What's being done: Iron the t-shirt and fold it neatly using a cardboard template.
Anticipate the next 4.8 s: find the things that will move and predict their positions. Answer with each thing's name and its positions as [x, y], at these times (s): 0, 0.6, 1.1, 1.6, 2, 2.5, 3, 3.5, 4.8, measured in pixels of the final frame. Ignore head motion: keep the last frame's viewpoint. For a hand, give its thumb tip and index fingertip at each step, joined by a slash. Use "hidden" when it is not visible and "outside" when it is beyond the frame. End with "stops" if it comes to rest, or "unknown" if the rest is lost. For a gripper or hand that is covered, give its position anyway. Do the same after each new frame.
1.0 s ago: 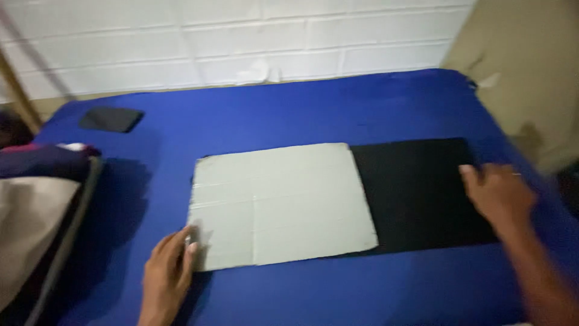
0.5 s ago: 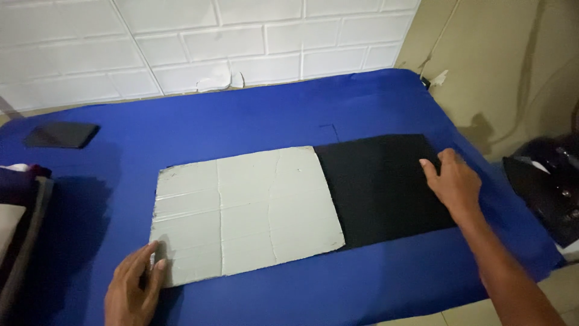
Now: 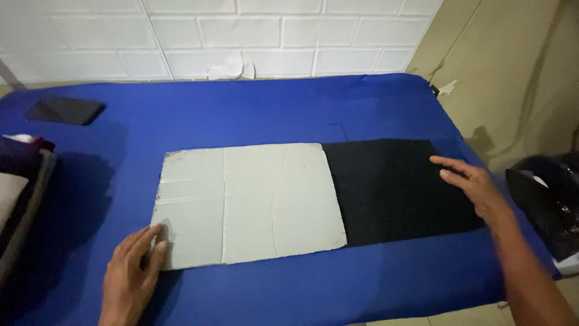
grey cardboard template: [247, 205] [136, 184] [159, 146] [177, 117] [189, 98] [288, 99] [295, 123] stops
black Mickey Mouse t-shirt: [389, 192] [341, 196] [246, 208] [256, 213] [256, 213] [256, 213] [231, 216] [235, 215] [315, 176]
left hand: [163, 248]/[159, 227] [28, 251]/[17, 223] unknown
right hand: [441, 175]/[433, 158] [416, 140]/[413, 110] [183, 188]/[181, 160] [164, 176]/[172, 157] [294, 115]/[299, 118] [349, 116]/[357, 93] [293, 253]/[275, 219] [316, 231]/[331, 231] [429, 116]/[433, 92]

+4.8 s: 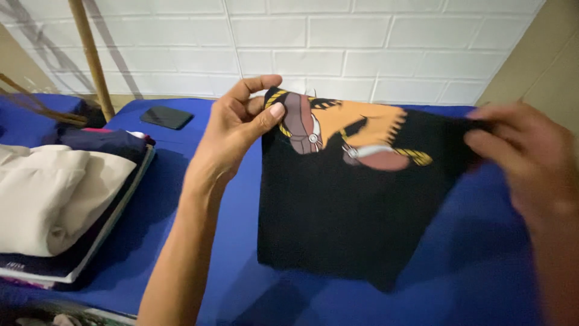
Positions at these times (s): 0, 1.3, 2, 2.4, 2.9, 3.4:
black Mickey Mouse t-shirt: [348, 186] [332, 228] [335, 228] [238, 195] outside [1, 205]
left hand: [282, 109]/[281, 87] [271, 262]/[264, 236] [267, 269]/[271, 248] [124, 242]/[140, 219] outside outside
right hand: [470, 141]/[476, 119] [374, 209]/[367, 199] [376, 175]/[372, 153] [300, 111]/[290, 88] [83, 102]/[79, 76] [166, 167]/[162, 159]

